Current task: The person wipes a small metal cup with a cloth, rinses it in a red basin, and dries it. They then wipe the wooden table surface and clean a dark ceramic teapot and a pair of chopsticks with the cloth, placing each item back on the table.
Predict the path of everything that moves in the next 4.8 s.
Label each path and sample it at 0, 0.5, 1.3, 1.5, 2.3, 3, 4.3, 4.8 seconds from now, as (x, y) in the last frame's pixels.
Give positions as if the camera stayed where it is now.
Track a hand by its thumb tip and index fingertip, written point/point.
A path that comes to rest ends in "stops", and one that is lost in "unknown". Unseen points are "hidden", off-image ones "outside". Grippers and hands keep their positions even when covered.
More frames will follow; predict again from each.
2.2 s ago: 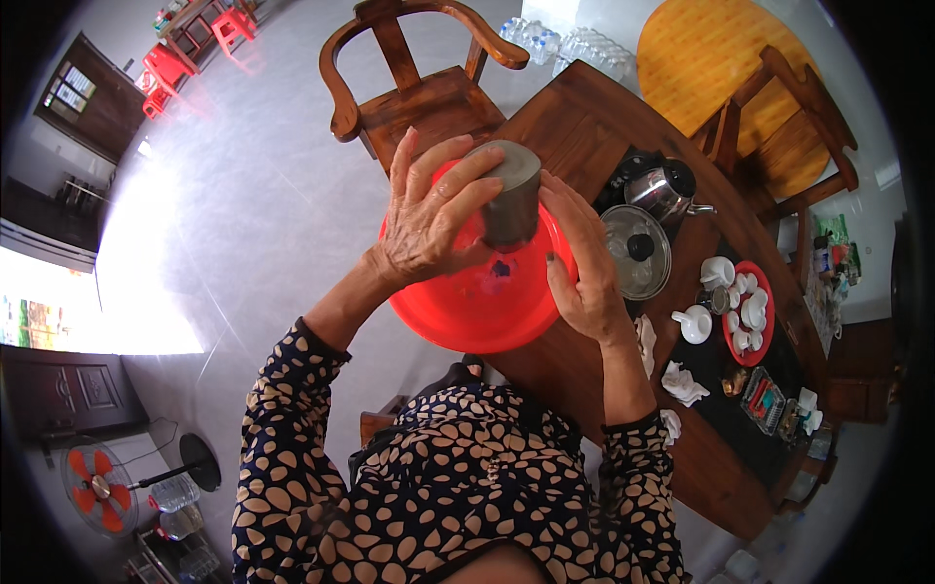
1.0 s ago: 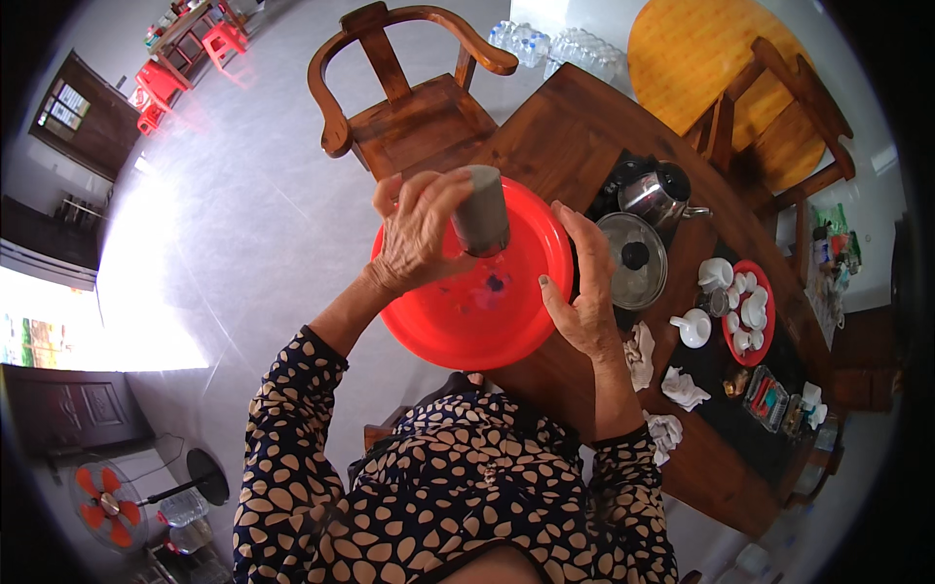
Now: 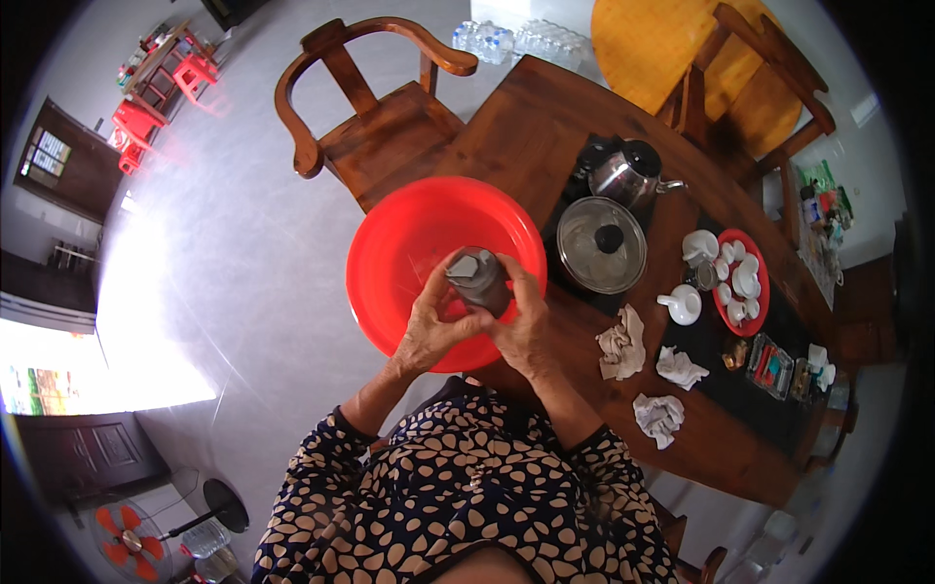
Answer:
grey lidded cup: (479, 280) (457, 287) (488, 266) (480, 275) (473, 286) (450, 255) (468, 261) (467, 304)
beige cloth: (621, 345) (619, 336) (533, 279) (507, 306) (508, 314) (486, 334) (504, 262) (500, 289)
left hand: (480, 310)/(460, 251) (433, 285)/(464, 246) (492, 270)/(493, 232) (477, 275)/(486, 240) (493, 307)/(465, 245) (490, 267)/(441, 210) (457, 248)/(481, 227) (448, 315)/(469, 234)
right hand: (477, 308)/(501, 257) (606, 347)/(620, 324) (518, 301)/(526, 259) (500, 328)/(496, 299) (531, 281)/(497, 268) (489, 317)/(481, 307) (500, 300)/(503, 266) (503, 288)/(478, 269)

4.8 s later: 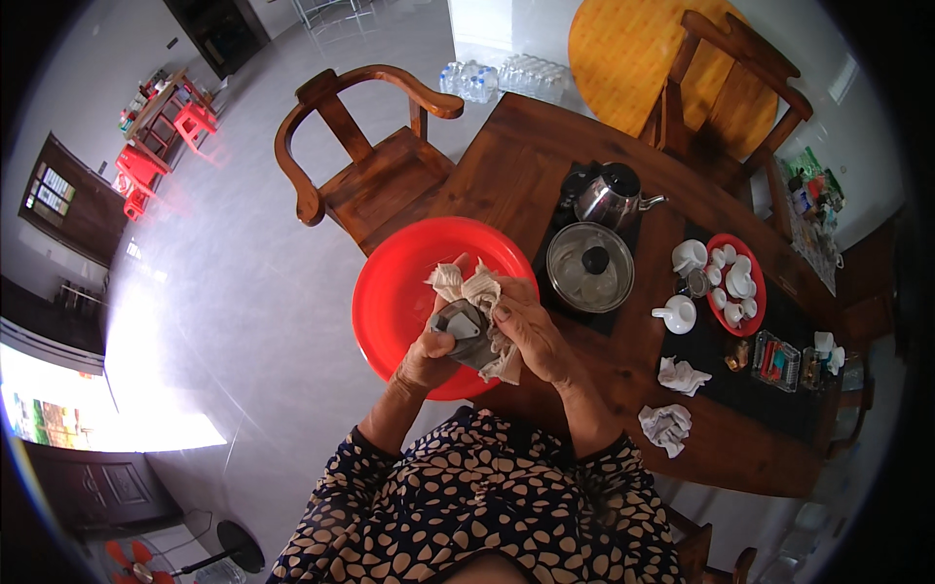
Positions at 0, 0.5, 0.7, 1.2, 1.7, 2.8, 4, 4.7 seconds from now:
grey lidded cup: (465, 331) (476, 342) (476, 343) (484, 323) (515, 317) (677, 323) (730, 373) (770, 395)
beige cloth: (485, 310) (522, 334) (510, 350) (510, 337) (540, 339) (727, 344) (769, 397) (804, 408)
left hand: (446, 341)/(464, 268) (458, 349)/(471, 268) (462, 352)/(473, 269) (470, 331)/(488, 268) (497, 315)/(501, 285) (683, 350)/(676, 295) (729, 401)/(740, 352) (771, 414)/(784, 381)
right hand: (496, 313)/(472, 299) (521, 338)/(513, 314) (504, 346)/(493, 319) (513, 348)/(523, 301) (518, 357)/(549, 311) (716, 324)/(705, 320) (759, 398)/(766, 374) (788, 423)/(804, 399)

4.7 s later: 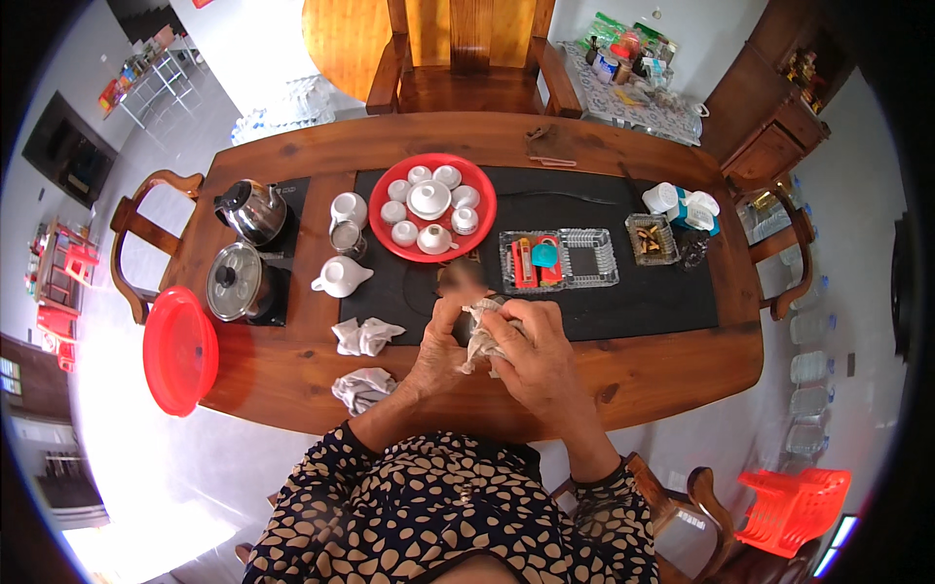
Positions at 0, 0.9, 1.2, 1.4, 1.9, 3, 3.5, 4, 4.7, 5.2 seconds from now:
grey lidded cup: (467, 324) (498, 334) (479, 333) (472, 316) (527, 268) (614, 318) (597, 324) (613, 343) (648, 261) (615, 242)
beige cloth: (484, 334) (530, 363) (498, 378) (497, 383) (503, 351) (595, 367) (589, 378) stops
left hand: (497, 345)/(484, 297) (490, 338)/(480, 287) (491, 340)/(467, 289) (470, 308)/(464, 276) (491, 252)/(516, 244) (629, 343)/(595, 285) (607, 350)/(595, 292) (613, 366)/(616, 317) (631, 257)/(617, 288) (615, 204)/(602, 242)
right hand: (502, 357)/(488, 319) (540, 343)/(519, 329) (522, 343)/(488, 348) (510, 357)/(488, 354) (516, 348)/(524, 311) (616, 344)/(602, 345) (611, 359)/(611, 331) (612, 344)/(600, 322) (640, 290)/(659, 231) (607, 261)/(625, 228)

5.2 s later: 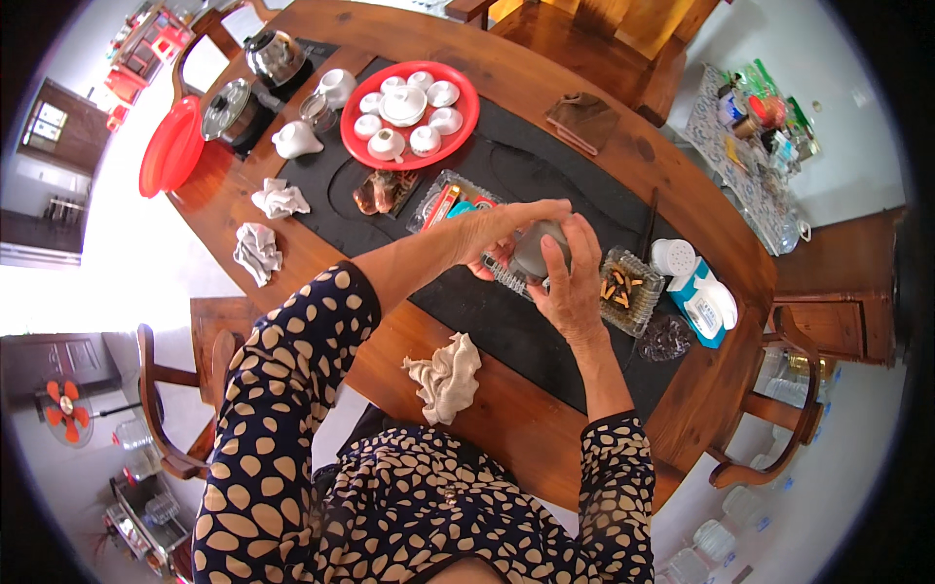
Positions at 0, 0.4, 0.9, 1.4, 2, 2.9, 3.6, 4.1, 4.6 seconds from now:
grey lidded cup: (539, 250) (536, 224) (543, 243) stops
beige cloth: (446, 378) (446, 378) (446, 378) (446, 378) (446, 378) (441, 373) (462, 316) (335, 232) (365, 279)
left hand: (565, 204)/(542, 245) (552, 206)/(533, 233) (546, 230)/(535, 245) (544, 238)/(531, 248) (547, 243)/(527, 241) (507, 227)/(497, 220) (368, 341)/(365, 320) (281, 253)/(266, 221) (292, 242)/(288, 219)
right hand: (536, 270)/(547, 237) (561, 264)/(584, 212) (575, 290)/(596, 251) (562, 307)/(587, 269) (562, 334)/(590, 298) (436, 393)/(440, 367) (453, 334)/(466, 305) (333, 268)/(325, 233) (357, 289)/(355, 268)

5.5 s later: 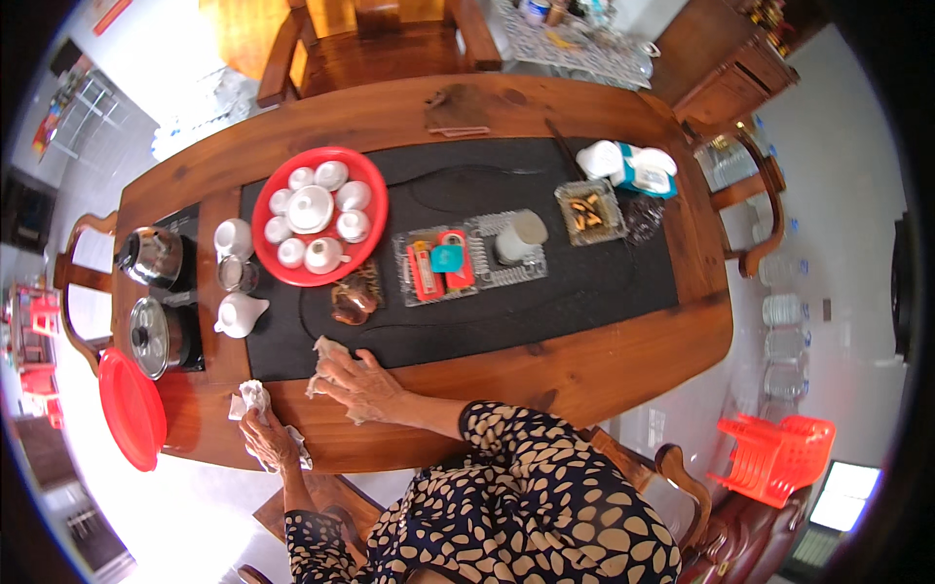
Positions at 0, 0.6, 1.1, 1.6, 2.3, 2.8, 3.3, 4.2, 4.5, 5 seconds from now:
beige cloth: (336, 374) (540, 354) (673, 327) (578, 320) (718, 305) (605, 343) (699, 341) (698, 284) (694, 270) (698, 278)
small white cloth: (250, 400) (341, 381) (414, 373) (427, 366) (424, 362) (429, 357) (439, 359) (515, 350) (528, 353) (586, 338)
greyish white cloth: (278, 445) (356, 438) (420, 432) (434, 431) (432, 425) (433, 424) (440, 429) (468, 415) stops
left hand: (269, 414)/(256, 410) (354, 398)/(341, 392) (423, 391)/(414, 382) (435, 389)/(426, 379) (430, 385)/(422, 375) (433, 376)/(422, 368) (443, 380)/(437, 370) (512, 369)/(510, 355) (536, 371)/(527, 356) (570, 343)/(562, 340)
right hand: (350, 408)/(321, 383) (532, 391)/(525, 365) (660, 350)/(661, 323) (574, 339)/(568, 329) (708, 309)/(715, 296) (599, 365)/(596, 349) (690, 343)/(700, 329) (701, 276)/(694, 265) (696, 269)/(696, 260) (692, 276)/(697, 255)

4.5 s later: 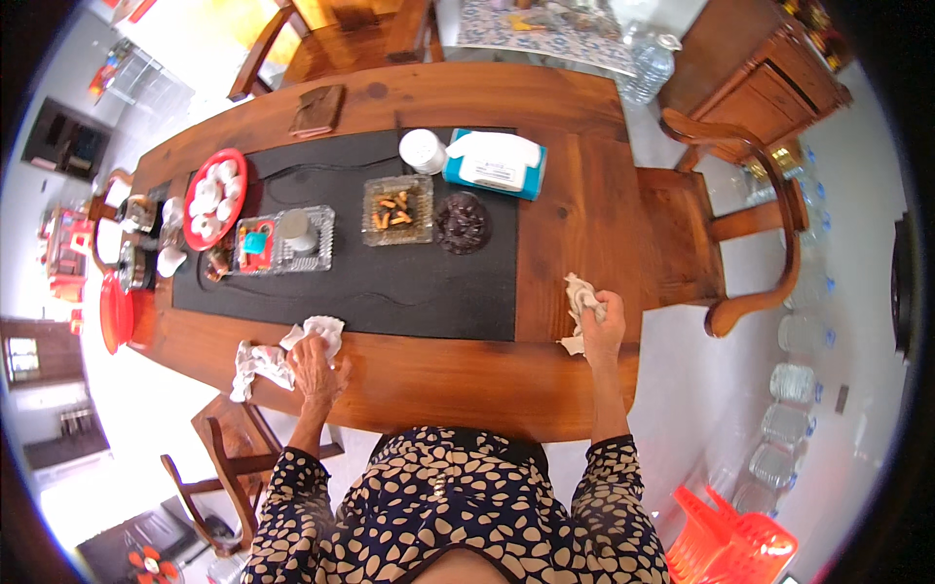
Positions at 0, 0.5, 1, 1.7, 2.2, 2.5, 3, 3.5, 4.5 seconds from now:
beige cloth: (581, 310) (573, 321) (585, 318) (585, 318) (585, 318) (585, 318) (585, 318) (573, 296) (333, 303)
small white cloth: (317, 336) (362, 343) (442, 322) (530, 349) (521, 349) (500, 356) (505, 386) stops
dark ceramic teapot: (462, 222) (462, 222) (462, 222) (462, 222) (462, 222) (467, 224) (470, 237) (467, 237) (338, 315)
left hand: (338, 357)/(323, 340) (350, 341)/(349, 336) (423, 319)/(440, 313) (279, 346)/(241, 345) (467, 252)/(445, 201) (467, 241)/(459, 191) (473, 245)/(462, 207) (454, 222)/(450, 216) (319, 286)/(355, 272)
right hand: (591, 309)/(595, 296) (573, 316)/(581, 288) (445, 348)/(436, 308) (533, 350)/(535, 343) (529, 352)/(533, 335) (509, 364)/(512, 344) (525, 379)/(535, 344) (578, 306)/(589, 282) (353, 329)/(334, 309)

